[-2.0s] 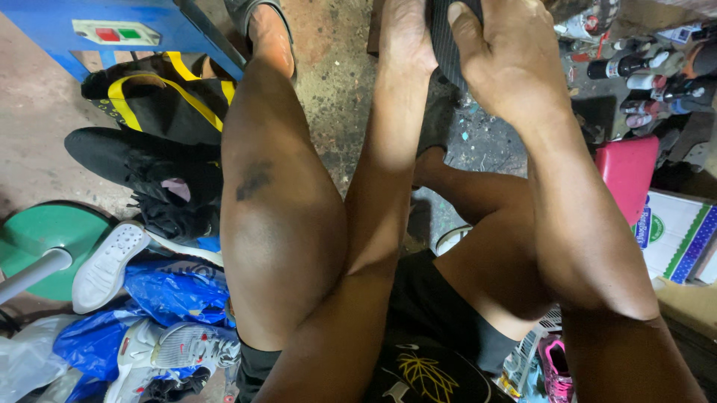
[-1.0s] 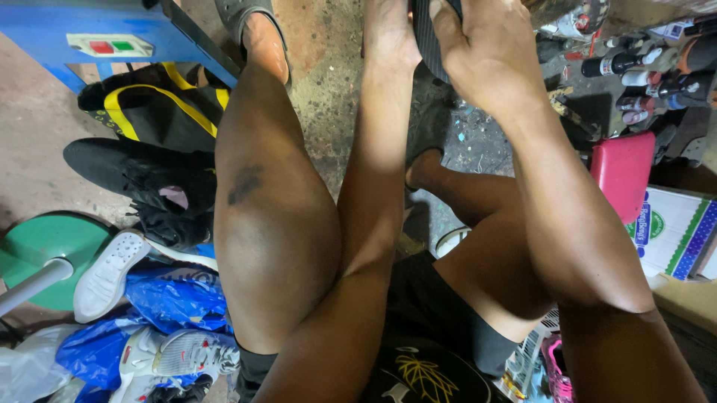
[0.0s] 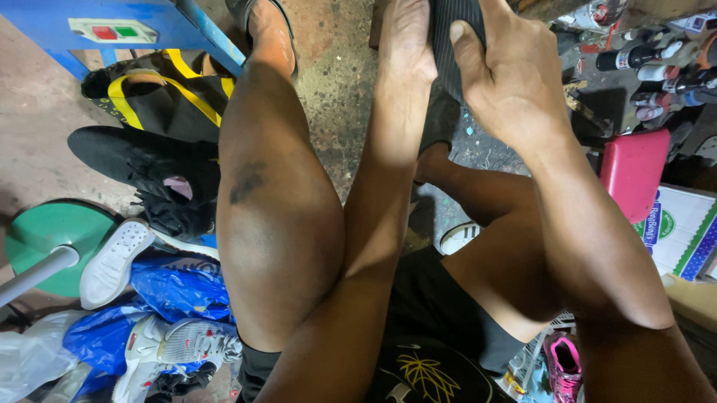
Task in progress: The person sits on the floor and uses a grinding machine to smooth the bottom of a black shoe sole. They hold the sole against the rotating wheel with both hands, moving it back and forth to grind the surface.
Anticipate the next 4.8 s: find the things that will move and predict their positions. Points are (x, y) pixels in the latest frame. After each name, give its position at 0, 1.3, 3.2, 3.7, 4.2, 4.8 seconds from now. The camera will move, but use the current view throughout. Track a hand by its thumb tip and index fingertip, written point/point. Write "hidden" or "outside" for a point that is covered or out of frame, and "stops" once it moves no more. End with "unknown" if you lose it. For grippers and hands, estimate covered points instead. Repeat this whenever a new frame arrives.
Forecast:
black ribbed shoe sole: (450, 16) (474, 20) outside outside outside (448, 2)
right hand: (462, 29)/outside (501, 49)/(506, 28) outside unknown

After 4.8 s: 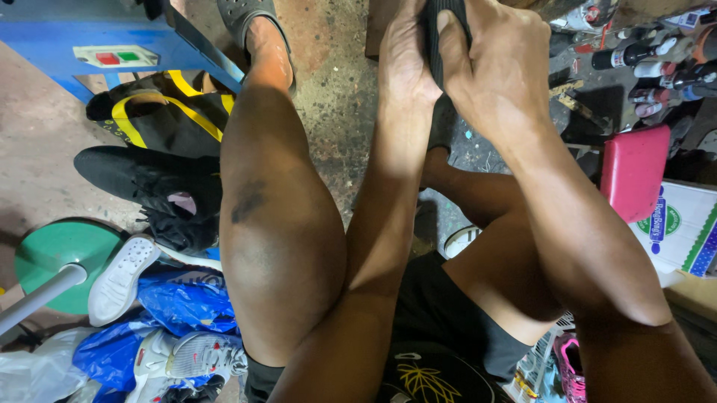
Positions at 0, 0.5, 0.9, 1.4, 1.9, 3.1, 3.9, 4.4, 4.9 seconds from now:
black ribbed shoe sole: (437, 18) (434, 12) (432, 4) (441, 18) (437, 38) outside (432, 1) (456, 46) (412, 12)
left hand: outside outside outside outside outside outside outside/(419, 9) (450, 37)/(447, 32) outside
right hand: (451, 20)/(457, 11) (440, 37)/(461, 36) (439, 10)/outside (449, 38)/(464, 39) (448, 76)/(462, 69) outside (450, 7)/outside (473, 13)/(476, 32) (440, 32)/(444, 49)

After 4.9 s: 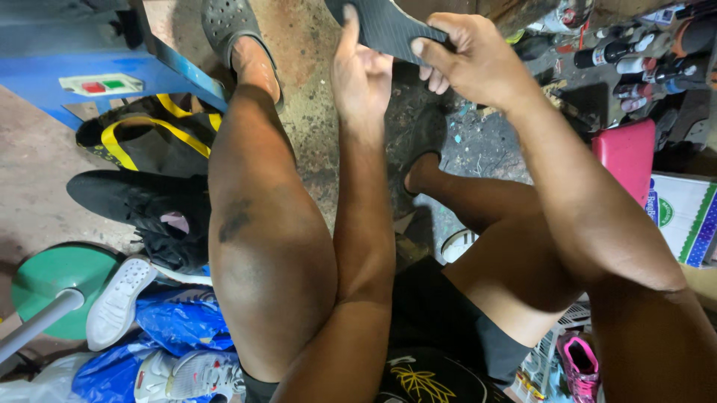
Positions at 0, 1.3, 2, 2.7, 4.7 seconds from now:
black ribbed shoe sole: (388, 27) outside outside outside hidden
left hand: (349, 15)/(364, 11) outside outside outside outside
right hand: (414, 45)/(420, 61) outside/(390, 3) outside/(402, 3) outside/(400, 6) outside

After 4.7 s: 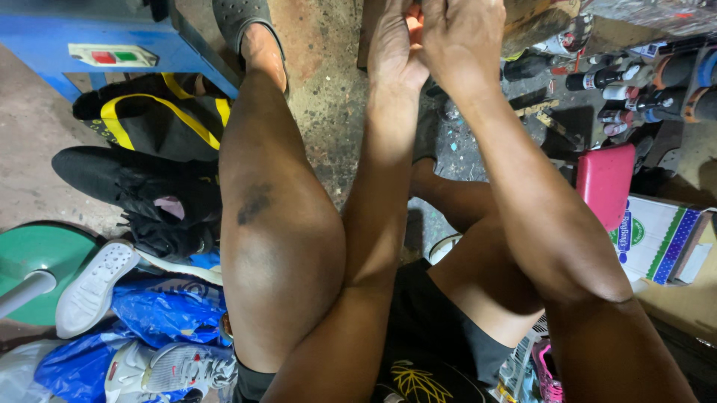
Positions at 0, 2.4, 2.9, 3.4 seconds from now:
right hand: outside/(435, 3) (445, 15)/(454, 29) unknown

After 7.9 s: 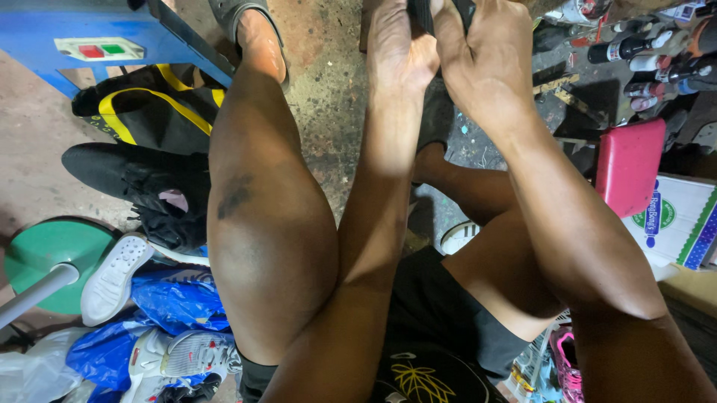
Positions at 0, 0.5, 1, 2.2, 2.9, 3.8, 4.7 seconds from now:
black ribbed shoe sole: (426, 11) (433, 17) (425, 26) (424, 21) (425, 28) (426, 17) (427, 26)
left hand: outside outside outside outside outside/(430, 11) outside outside
right hand: (448, 8)/outside (451, 30)/(439, 7) (437, 1)/(412, 37) outside/(420, 18) (444, 22)/(415, 21) outside/(414, 13) outside/(420, 23)

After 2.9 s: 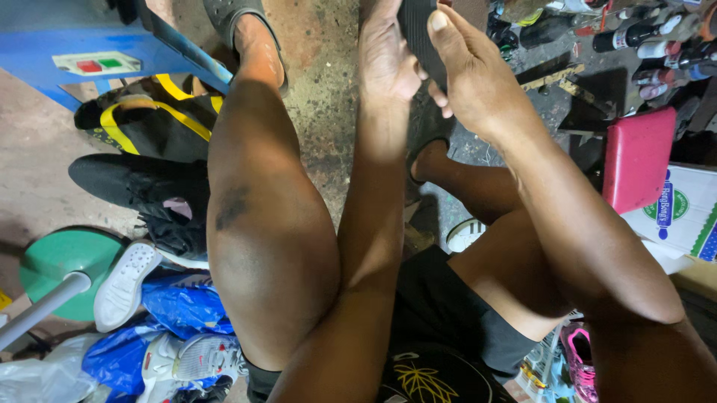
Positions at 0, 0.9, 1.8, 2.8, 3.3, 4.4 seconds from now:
left hand: outside/(423, 9) outside outside outside/(430, 2) outside/(420, 18) outside
right hand: (438, 21)/(408, 20) outside/(408, 11) outside/(414, 22) (426, 19)/(404, 27) outside/(414, 25) (431, 21)/(405, 25)

